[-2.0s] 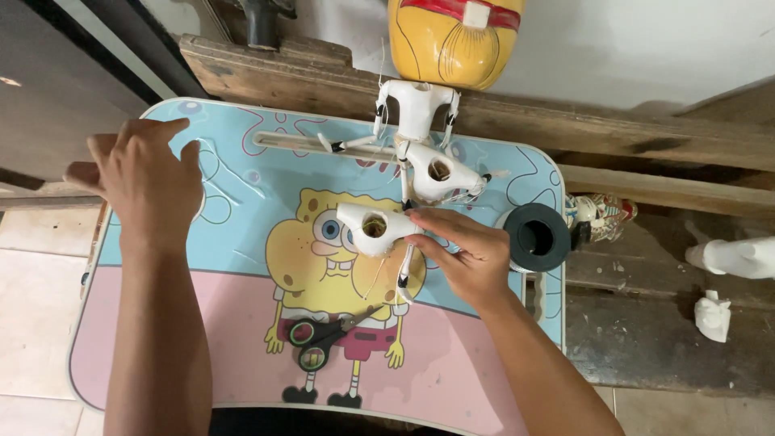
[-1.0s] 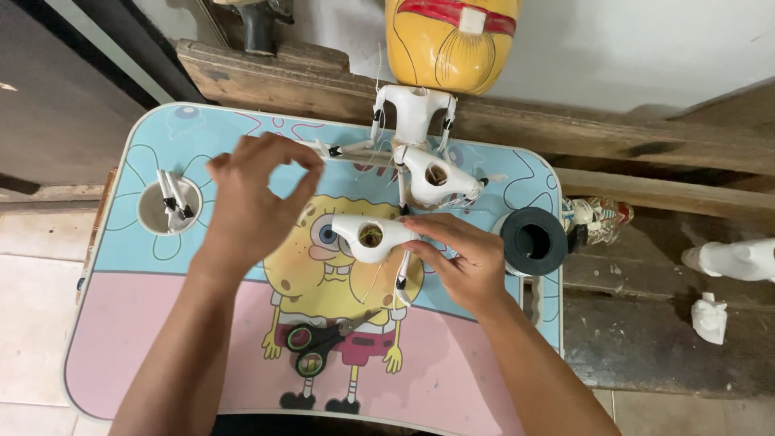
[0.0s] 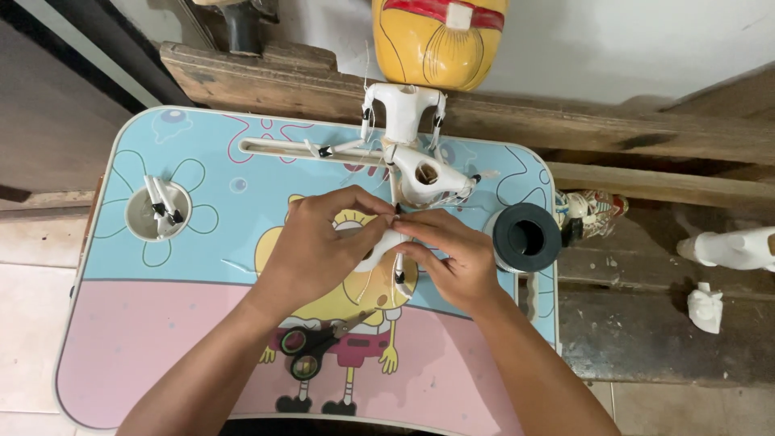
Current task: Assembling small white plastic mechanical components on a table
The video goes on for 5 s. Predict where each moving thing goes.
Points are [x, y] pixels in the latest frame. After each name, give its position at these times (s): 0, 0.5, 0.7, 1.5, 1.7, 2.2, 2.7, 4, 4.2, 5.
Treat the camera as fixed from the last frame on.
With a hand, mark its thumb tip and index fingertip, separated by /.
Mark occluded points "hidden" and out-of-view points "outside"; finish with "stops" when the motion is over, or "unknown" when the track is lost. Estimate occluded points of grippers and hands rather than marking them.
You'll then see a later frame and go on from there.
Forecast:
white puppet torso with a jointed arm: [378, 242] [368, 234] [365, 232] [361, 231] stops
short piece of white string: hidden [402, 206] [425, 202] [486, 209] [481, 224] [492, 237] [435, 206] [420, 216] [424, 229] [451, 240]
left hand: [384, 225]/[392, 220] [393, 238]/[395, 199] [387, 236]/[396, 205] [377, 230]/[391, 213] stops
right hand: [397, 241]/[395, 225] [405, 239]/[406, 214] [436, 228]/[436, 214] [498, 224]/[498, 222] [491, 232]/[480, 240] [496, 256]/[489, 255] [439, 218]/[433, 214] [427, 224]/[429, 218] [430, 223]/[432, 222] [465, 238]/[439, 234]

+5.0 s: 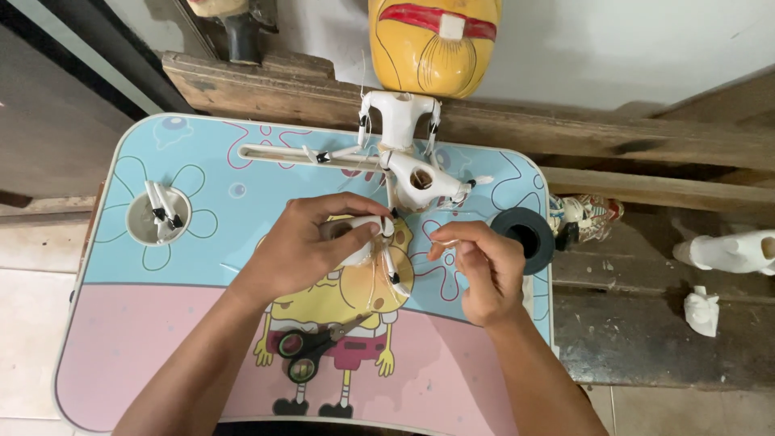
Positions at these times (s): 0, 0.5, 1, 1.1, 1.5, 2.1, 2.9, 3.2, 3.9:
short piece of white string: [447, 243] [428, 259] [441, 233] [446, 238] [421, 259] [431, 262] [430, 255] [412, 261] [424, 252]
right hand: [461, 241]/[435, 238] [444, 253]/[423, 258] [470, 227]/[441, 229] [477, 226]/[448, 234] [438, 252]/[427, 258] [446, 245]/[439, 249] [445, 244]/[445, 249] [429, 246]/[416, 246] [429, 229]/[435, 230]

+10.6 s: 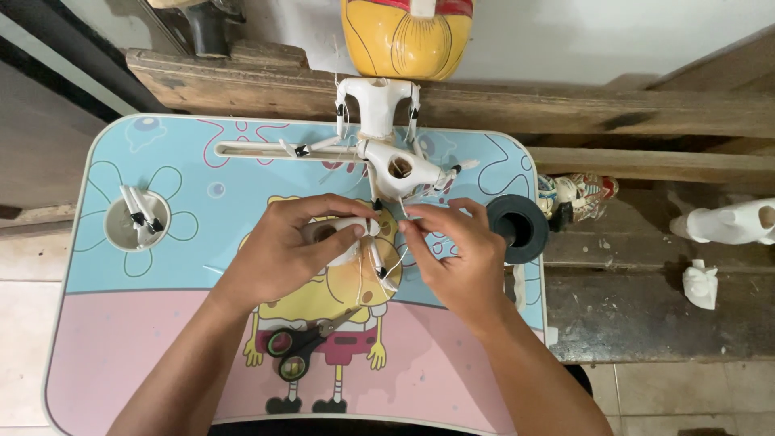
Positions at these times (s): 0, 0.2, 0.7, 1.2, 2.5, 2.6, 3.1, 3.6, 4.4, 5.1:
white puppet torso with a jointed arm: [341, 234] [341, 235] [340, 242] [342, 246] [345, 248] [344, 248] [340, 249] [335, 248] stops
short piece of white string: [407, 235] [404, 237] [401, 249] [398, 256] [393, 246] [394, 244] [395, 241] [417, 218] [410, 224] [420, 228]
left hand: [358, 234]/[372, 218] [358, 235]/[372, 217] [362, 245]/[378, 227] [363, 250]/[379, 235] [373, 261]/[385, 233] [378, 254]/[386, 234] [371, 244]/[378, 236] [368, 242]/[370, 234] [363, 238]/[364, 228] [360, 237]/[362, 230]
right hand: [409, 222]/[406, 212] [407, 223]/[407, 205] [405, 239]/[393, 213] [402, 240]/[390, 233] [401, 231]/[401, 223] [399, 233]/[399, 223] [409, 226]/[407, 217] [468, 183]/[458, 178] [455, 207]/[451, 204] [465, 222]/[463, 217]

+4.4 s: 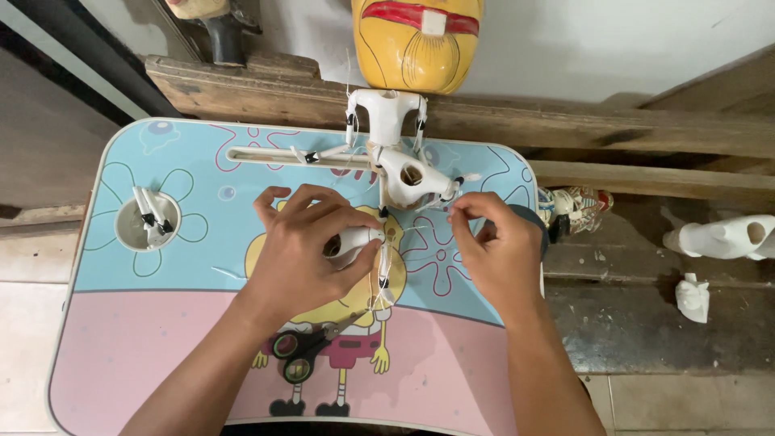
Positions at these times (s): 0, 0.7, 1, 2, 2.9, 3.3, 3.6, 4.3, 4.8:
short piece of white string: [417, 229] [425, 234] [425, 233] [404, 238] [392, 247] [392, 239] stops
right hand: [460, 213]/[457, 211] [469, 229]/[467, 223] [471, 231]/[468, 226] [408, 239]/[407, 221] [396, 239]/[392, 239] [396, 240]/[396, 231] [400, 237]/[396, 235] [394, 245]/[392, 227] [400, 242]/[396, 225]

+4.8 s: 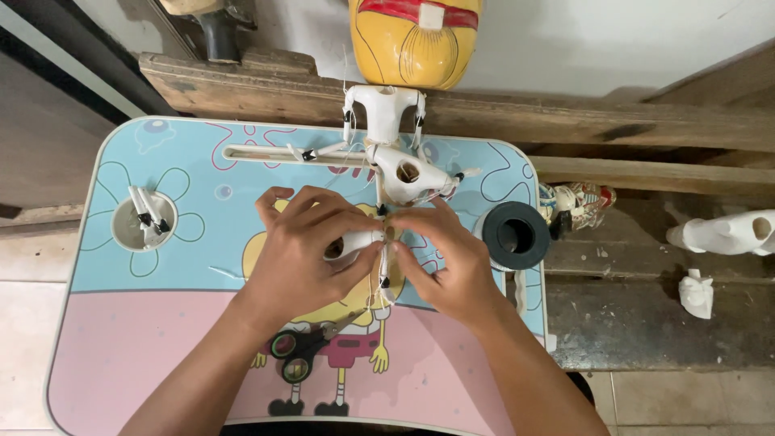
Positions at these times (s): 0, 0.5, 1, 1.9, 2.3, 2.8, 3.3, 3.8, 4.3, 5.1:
short piece of white string: [392, 240] [395, 237] [409, 244] [415, 242] [403, 238] [406, 240] [397, 239] stops
right hand: [398, 242]/[394, 225] [382, 247]/[396, 212] [414, 229]/[407, 208] [425, 225]/[409, 214] [394, 241]/[391, 226] [396, 239]/[393, 232] [399, 239]/[395, 231] [403, 238]/[397, 233] [398, 241]/[398, 225] [395, 239]/[392, 232]

